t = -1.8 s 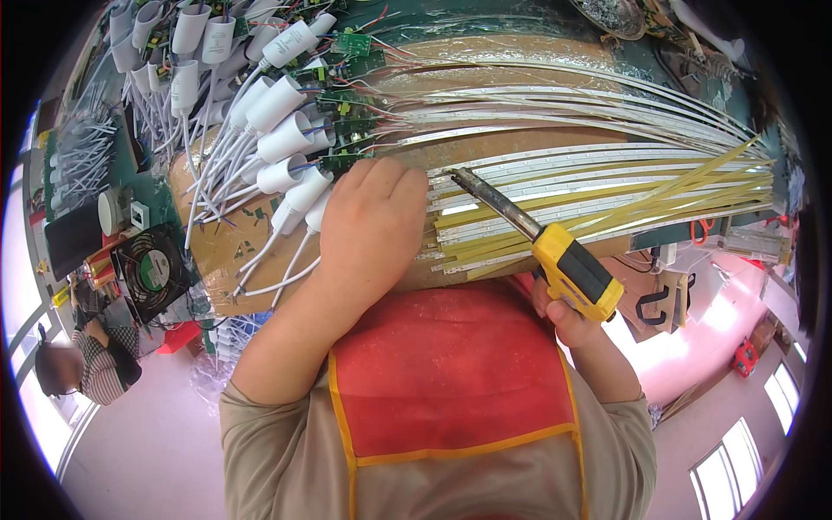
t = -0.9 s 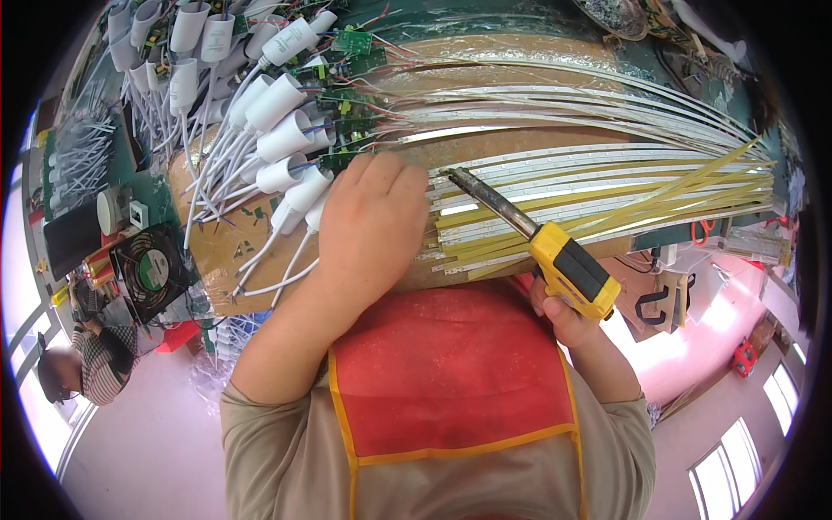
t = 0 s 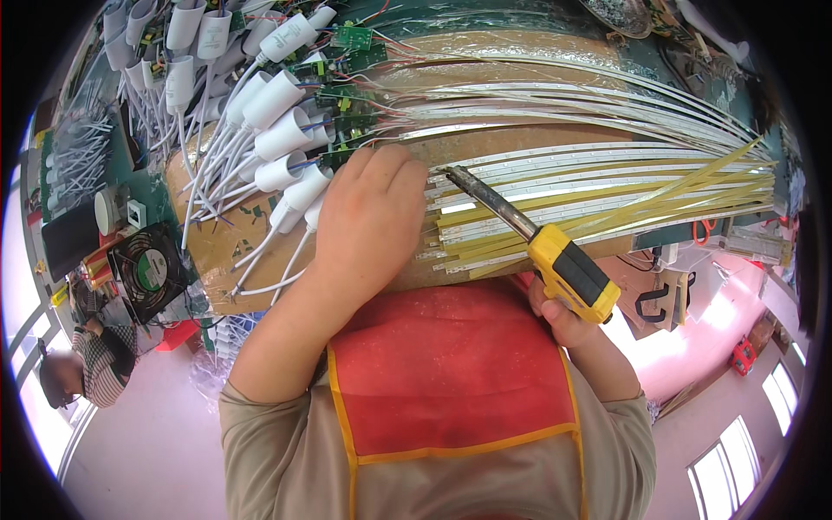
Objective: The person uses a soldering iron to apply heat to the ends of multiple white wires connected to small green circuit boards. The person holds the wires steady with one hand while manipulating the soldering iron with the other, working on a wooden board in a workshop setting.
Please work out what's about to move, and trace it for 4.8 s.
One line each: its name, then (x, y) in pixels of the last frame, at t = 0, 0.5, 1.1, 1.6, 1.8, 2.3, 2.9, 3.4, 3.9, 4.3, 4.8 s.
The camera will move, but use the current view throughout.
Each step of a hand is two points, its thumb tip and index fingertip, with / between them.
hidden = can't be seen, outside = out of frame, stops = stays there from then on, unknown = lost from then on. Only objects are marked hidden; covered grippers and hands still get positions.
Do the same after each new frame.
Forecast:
yellow soldering gun: (554, 256) (556, 256) (591, 240) (593, 241) (593, 241) (594, 243) (628, 247) (617, 247) stops
white cap with cable and circuit board: (179, 82) (179, 82) (179, 82) (179, 82) (179, 82) (179, 82) (179, 82) (176, 76) (165, 88) (119, 187) hidden
right hand: (535, 304)/(537, 285) (539, 307)/(538, 282) (561, 292)/(562, 287) (559, 291)/(559, 287) (557, 291)/(557, 285) (558, 292)/(559, 288) (599, 305)/(588, 227) (584, 306)/(582, 225) stops

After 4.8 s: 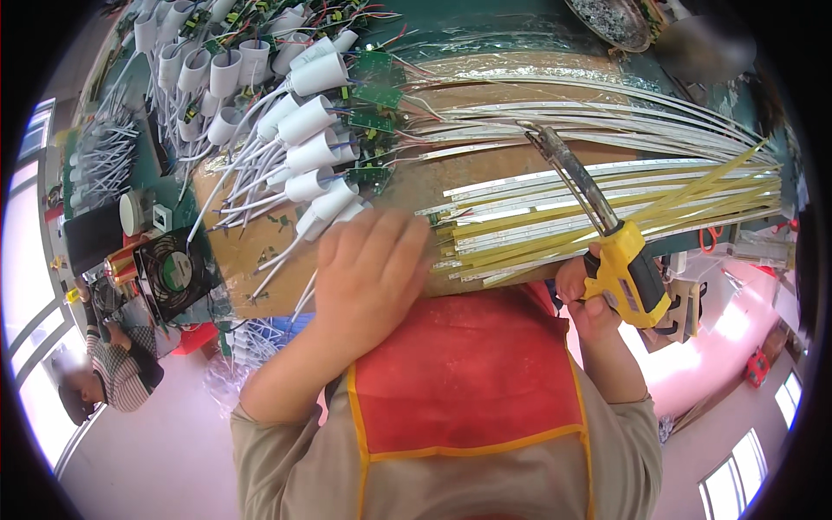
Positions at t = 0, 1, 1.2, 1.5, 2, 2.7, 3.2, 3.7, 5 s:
yellow soldering gun: (621, 255) (564, 279) (557, 280) (554, 278) (553, 275) (561, 274) (561, 274) (558, 274) (552, 273)
left hand: (415, 257)/(423, 219) (418, 221)/(434, 205) (420, 219)/(434, 201) (421, 230)/(433, 200) (423, 230)/(433, 201) (423, 228)/(433, 202) (423, 228)/(433, 201) (423, 218)/(436, 199) (424, 217)/(437, 197)
right hand: (590, 315)/(584, 234) (542, 323)/(551, 320) (537, 323)/(549, 317) (539, 321)/(548, 313) (539, 318)/(547, 309) (543, 320)/(547, 307) (544, 319)/(548, 307) (544, 318)/(548, 306) (537, 319)/(542, 303)

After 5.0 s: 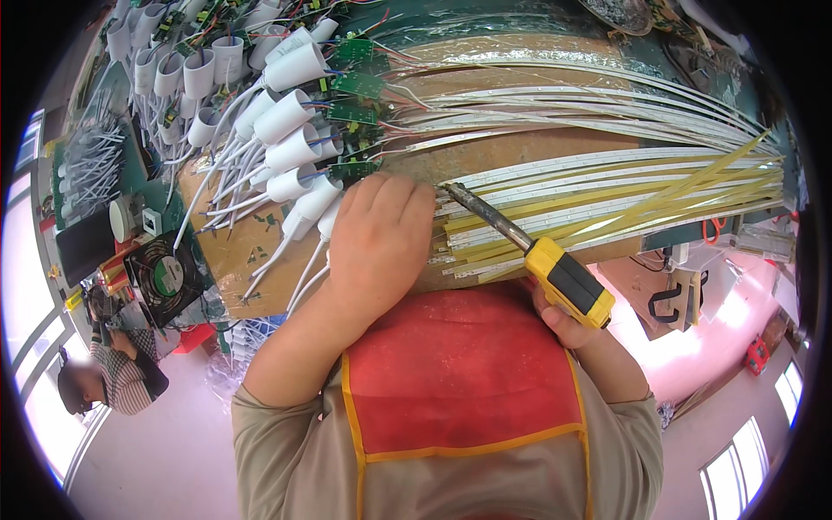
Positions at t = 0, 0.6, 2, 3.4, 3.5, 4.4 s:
yellow soldering gun: (551, 265) (554, 264) (576, 256) stops
right hand: (536, 312)/(541, 296) (539, 315)/(541, 292) (556, 310)/(550, 263) (557, 305)/(550, 269) stops

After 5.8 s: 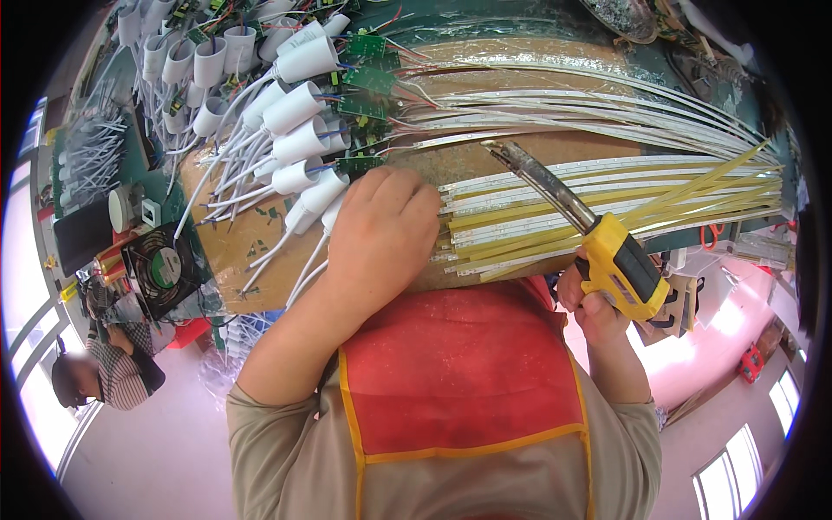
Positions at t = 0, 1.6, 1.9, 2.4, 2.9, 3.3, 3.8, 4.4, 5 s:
yellow soldering gun: (608, 248) (643, 230) (656, 230) (651, 226) (650, 230) (650, 229) (646, 233) (570, 271) (569, 259)
white cap with cable and circuit board: (209, 64) (209, 64) (209, 64) (214, 64) (198, 135) hidden hidden hidden hidden
left hand: (421, 212)/(429, 200) (358, 254)/(366, 225) (327, 198)/(336, 155) (233, 67)/(204, 51) (211, 148)/(197, 109) (388, 256)/(400, 222) (412, 244)/(425, 214) (421, 211)/(437, 192) (425, 213)/(440, 195)
right hand: (588, 305)/(578, 239) (627, 281)/(600, 227) (643, 280)/(613, 221) (637, 274)/(611, 220) (636, 276)/(608, 219) (637, 280)/(607, 220) (632, 286)/(604, 224) (551, 313)/(555, 303) (555, 308)/(554, 279)

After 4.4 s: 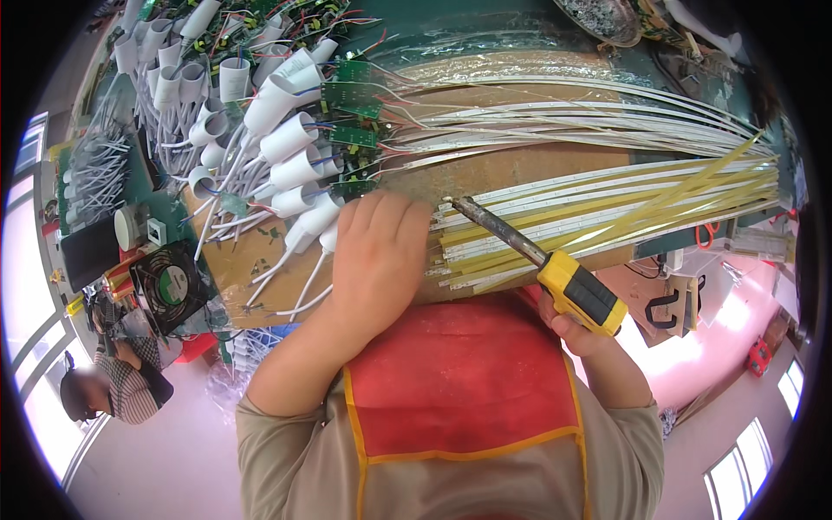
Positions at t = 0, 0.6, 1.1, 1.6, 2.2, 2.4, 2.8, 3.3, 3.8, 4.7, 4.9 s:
yellow soldering gun: (564, 278) (563, 266) (562, 266) (580, 262) (583, 257) (583, 255) (582, 256) (582, 256) (584, 259) (569, 259) (568, 259)
left hand: (415, 227)/(428, 209) (419, 229)/(432, 211) (421, 228)/(433, 212) (423, 229)/(434, 212) (423, 230)/(435, 210) (423, 230)/(435, 211) (423, 228)/(434, 210) (422, 229)/(433, 210) (413, 206)/(427, 184) (424, 203)/(428, 192) (420, 202)/(424, 193)
right hand: (546, 320)/(550, 310) (550, 316)/(549, 288) (551, 314)/(548, 284) (570, 312)/(559, 284) (573, 311)/(558, 260) (572, 309)/(558, 258) (568, 305)/(559, 287) (568, 305)/(559, 290) (568, 309)/(558, 279) (553, 305)/(551, 265) (552, 304)/(552, 264)

